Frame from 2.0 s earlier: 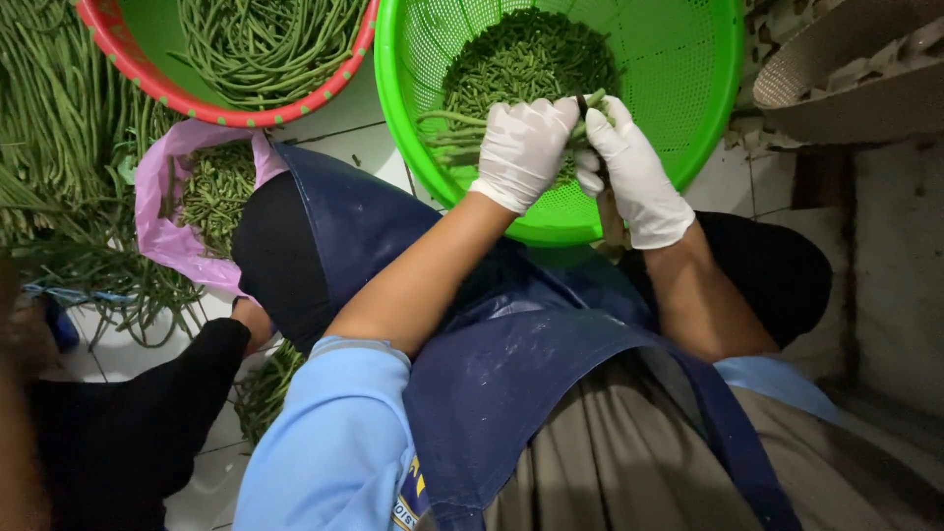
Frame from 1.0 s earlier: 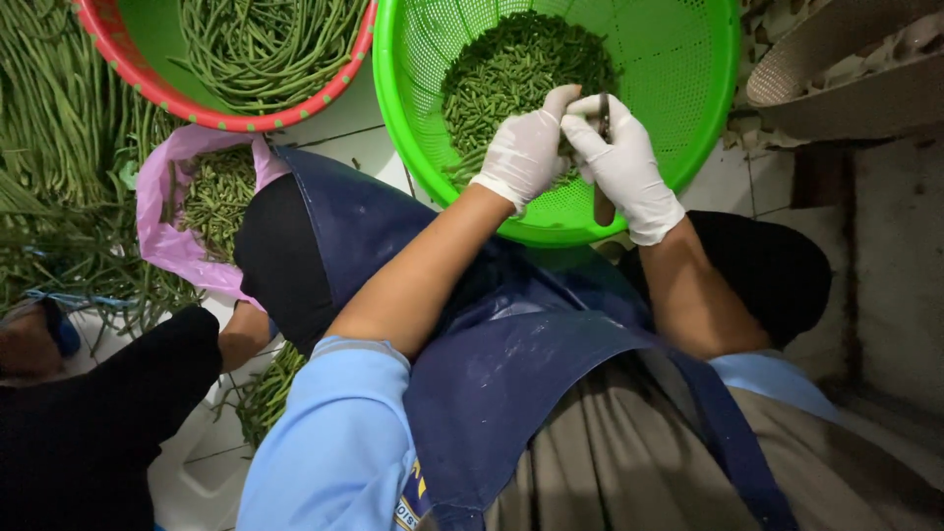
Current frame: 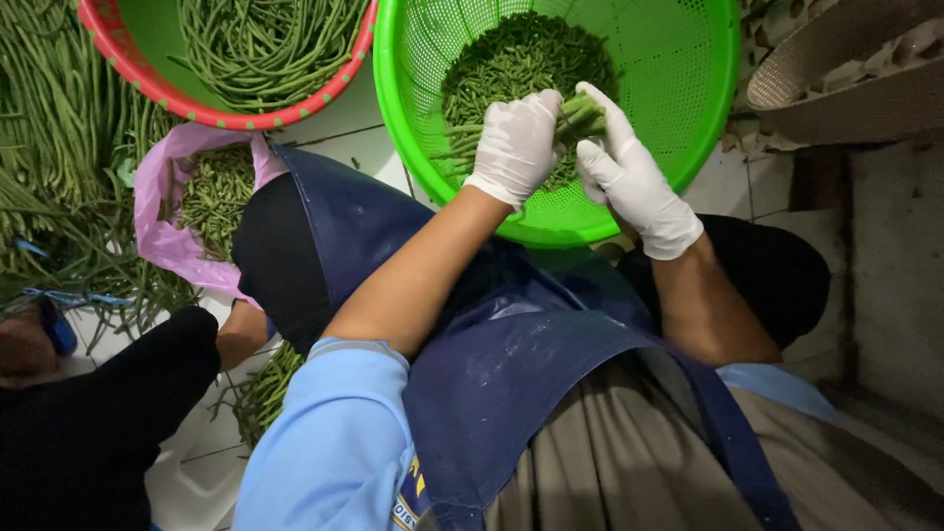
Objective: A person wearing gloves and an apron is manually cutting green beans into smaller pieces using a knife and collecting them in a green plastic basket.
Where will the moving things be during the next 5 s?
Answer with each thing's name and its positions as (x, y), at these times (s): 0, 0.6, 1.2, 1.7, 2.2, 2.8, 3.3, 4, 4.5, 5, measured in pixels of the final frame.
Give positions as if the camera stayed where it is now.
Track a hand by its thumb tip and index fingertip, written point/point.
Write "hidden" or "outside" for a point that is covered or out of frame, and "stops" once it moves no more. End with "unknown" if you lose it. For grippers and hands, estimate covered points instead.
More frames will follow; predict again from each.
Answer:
bunch of long green beans: (528, 133) (524, 140) (549, 141) (549, 147) (532, 127) (524, 141) (540, 132) (550, 140) (537, 123) (546, 145)
knife with wooden handle: (602, 180) (594, 168) (602, 160) (612, 145) (604, 178) (587, 161) (625, 157) (605, 152) (654, 144) (600, 150)
left hand: (556, 138)/(550, 115) (564, 151)/(560, 128) (572, 138)/(572, 71) (575, 158)/(574, 130) (558, 143)/(550, 107) (565, 158)/(560, 129) (571, 134)/(558, 113) (576, 160)/(576, 132) (568, 132)/(555, 112) (573, 152)/(578, 107)
right hand: (579, 145)/(583, 86) (574, 108)/(583, 119) (553, 139)/(564, 105) (576, 116)/(577, 113) (574, 141)/(587, 82) (568, 114)/(574, 107) (589, 109)/(612, 61) (566, 137)/(570, 118) (615, 109)/(649, 52) (558, 126)/(567, 127)

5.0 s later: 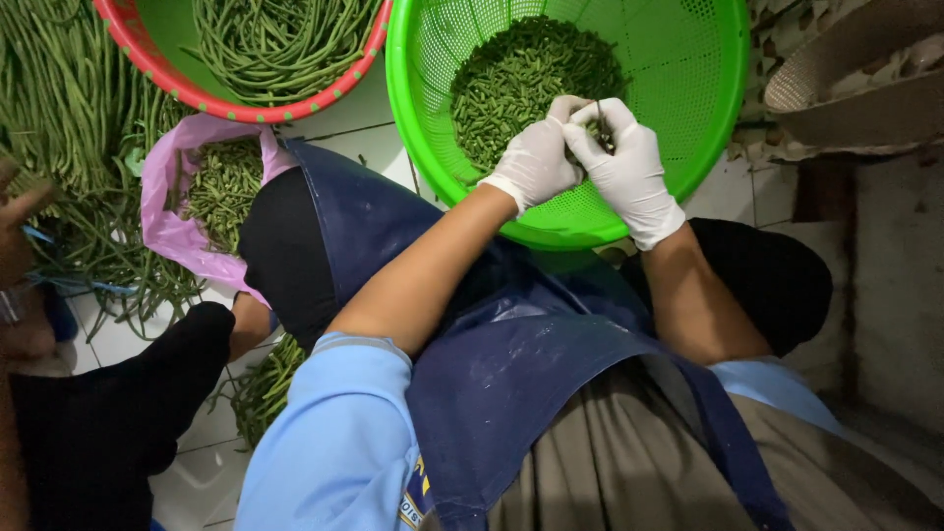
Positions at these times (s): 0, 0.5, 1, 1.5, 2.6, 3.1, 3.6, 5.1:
bunch of long green beans: (555, 148) (558, 139) (543, 134) (532, 146) (553, 136) (556, 134) (559, 135) (561, 143)
knife with wooden handle: (609, 153) (632, 140) (618, 178) (602, 170) (591, 185) (592, 176) (591, 171) (614, 153)
left hand: (581, 155)/(588, 110) (581, 156)/(579, 136) (573, 151)/(570, 106) (573, 163)/(572, 133) (579, 147)/(574, 97) (581, 150)/(575, 98) (573, 148)/(571, 129) (583, 155)/(596, 77)
right hand: (568, 128)/(577, 130) (613, 106)/(614, 62) (586, 142)/(596, 85) (585, 111)/(591, 122) (565, 156)/(572, 97) (568, 154)/(572, 105) (567, 160)/(575, 100) (568, 149)/(582, 113)

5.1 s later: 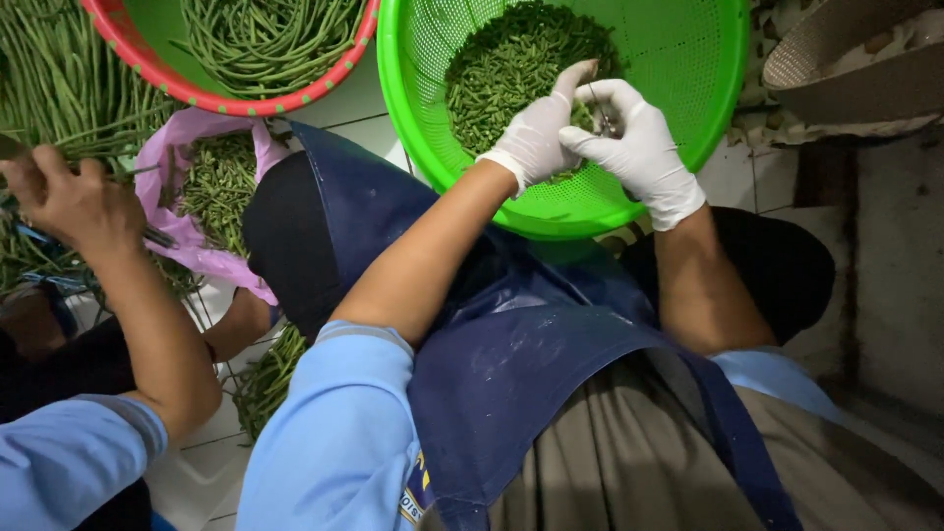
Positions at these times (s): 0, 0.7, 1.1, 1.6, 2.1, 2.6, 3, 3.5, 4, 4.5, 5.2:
bunch of long green beans: (558, 131) (563, 136) (558, 116) (538, 113) (542, 120) (536, 129) (549, 119) (532, 137) (540, 133) (548, 130) (555, 125)
knife with wooden handle: (611, 140) (626, 140) (673, 112) (609, 169) (596, 162) (591, 151) (589, 139) (598, 150) (597, 146) (602, 143) (633, 139)
left hand: (579, 143)/(592, 63) (590, 142)/(604, 126) (586, 126)/(575, 104) (567, 125)/(554, 97) (574, 118)/(564, 101) (568, 139)/(570, 109) (574, 130)/(580, 102) (578, 126)/(581, 102) (566, 140)/(572, 111) (576, 135)/(582, 99) (579, 149)/(592, 78)
right hand: (564, 137)/(578, 99) (579, 124)/(589, 109) (712, 45)/(675, 55) (581, 129)/(599, 74) (578, 122)/(586, 77) (577, 114)/(580, 99) (573, 111)/(589, 87) (582, 112)/(586, 93) (580, 103)/(588, 81) (590, 96)/(600, 103) (581, 139)/(595, 91)

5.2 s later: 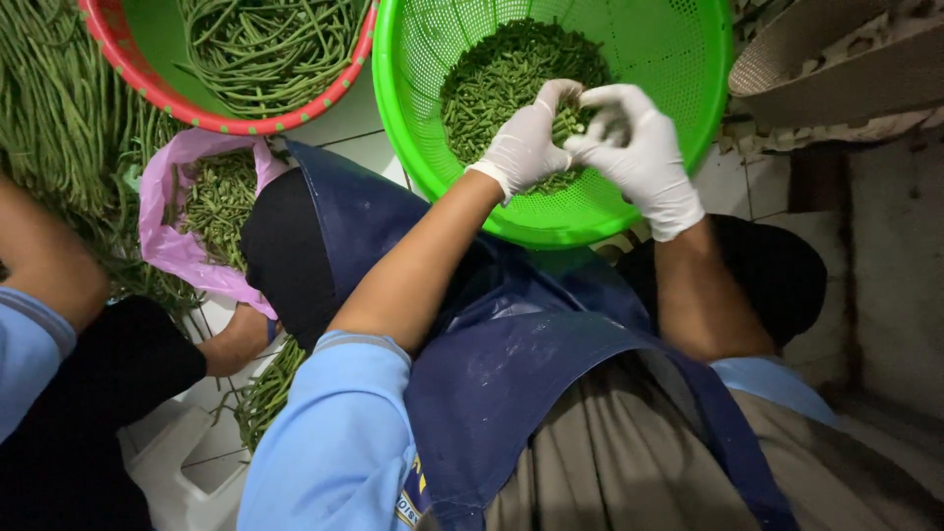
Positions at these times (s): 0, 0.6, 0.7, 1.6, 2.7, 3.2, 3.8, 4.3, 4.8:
bunch of long green beans: (546, 136) (548, 155) (551, 155) (531, 132) (542, 127) (538, 131) (545, 141) (542, 157) (551, 149)
knife with wooden handle: (619, 148) (612, 149) (622, 139) (610, 163) (630, 139) (583, 171) (594, 173) (601, 148) (614, 133)
left hand: (570, 159)/(580, 90) (574, 172)/(596, 123) (587, 174)/(588, 148) (562, 146)/(558, 113) (566, 144)/(562, 108) (564, 140)/(563, 118) (557, 152)/(575, 128) (562, 164)/(564, 70) (569, 165)/(561, 142)
right hand: (570, 148)/(581, 102) (565, 138)/(575, 135) (581, 125)/(591, 122) (585, 133)/(593, 74) (600, 96)/(635, 50) (562, 139)/(569, 90) (568, 153)/(574, 96) (570, 112)/(572, 124) (581, 114)/(580, 83)

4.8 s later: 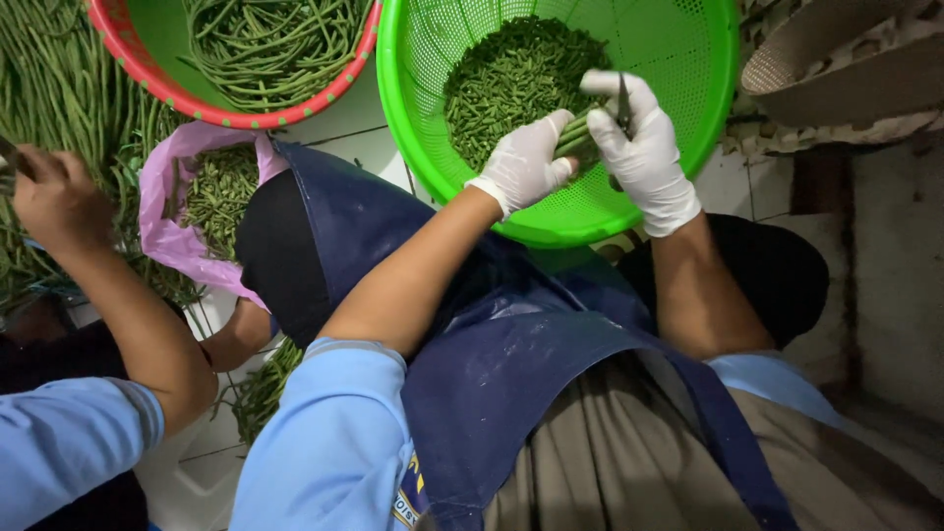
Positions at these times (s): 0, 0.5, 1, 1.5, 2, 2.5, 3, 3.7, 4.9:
bunch of long green beans: (556, 148) (531, 129) (537, 145) (535, 119) (542, 128) (548, 149) (544, 130) (525, 150) (549, 142)
knife with wooden handle: (621, 133) (608, 168) (603, 156) (617, 174) (596, 161) (607, 148) (627, 148) (592, 165) (611, 138)
left hand: (574, 164)/(566, 141) (556, 148)/(555, 112) (574, 161)/(579, 127) (551, 134)/(550, 90) (558, 140)/(561, 106) (570, 166)/(575, 114) (566, 145)/(551, 104) (571, 166)/(564, 130) (577, 162)/(573, 127)
right hand: (588, 112)/(587, 81) (582, 141)/(599, 77) (598, 89)/(588, 100) (578, 140)/(600, 77) (572, 137)/(574, 92) (573, 116)/(580, 119) (613, 113)/(613, 60) (575, 121)/(580, 113) (576, 113)/(583, 117)

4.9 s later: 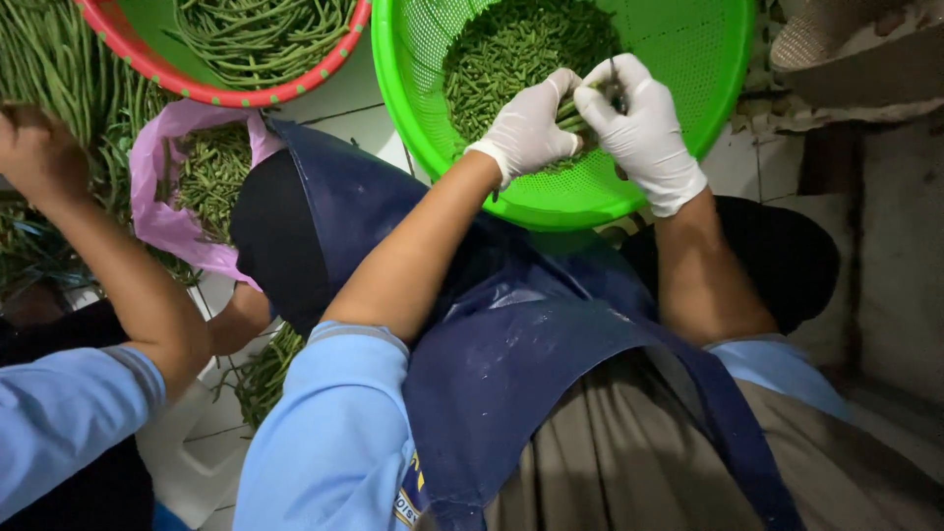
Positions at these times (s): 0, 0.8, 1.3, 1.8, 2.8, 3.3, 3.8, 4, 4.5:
bunch of long green beans: (553, 121) (552, 107) (534, 122) (545, 122) (554, 130) (552, 107) (538, 118) (526, 129) (545, 120)
knife with wooden handle: (619, 118) (614, 145) (594, 142) (618, 141) (624, 122) (638, 133) (593, 142) (591, 144) (594, 135)
left hand: (582, 143)/(579, 105) (573, 121)/(565, 102) (575, 136)/(566, 104) (570, 133)/(564, 114) (580, 146)/(579, 129) (573, 122)/(571, 95) (580, 125)/(576, 93) (567, 134)/(565, 105) (562, 136)/(570, 107)
right hand: (583, 91)/(590, 95) (583, 125)/(600, 57) (579, 97)/(587, 85) (596, 65)/(597, 73) (580, 97)/(588, 99) (632, 100)/(623, 34) (581, 110)/(588, 76) (577, 90)/(584, 93) (577, 77)/(591, 91)

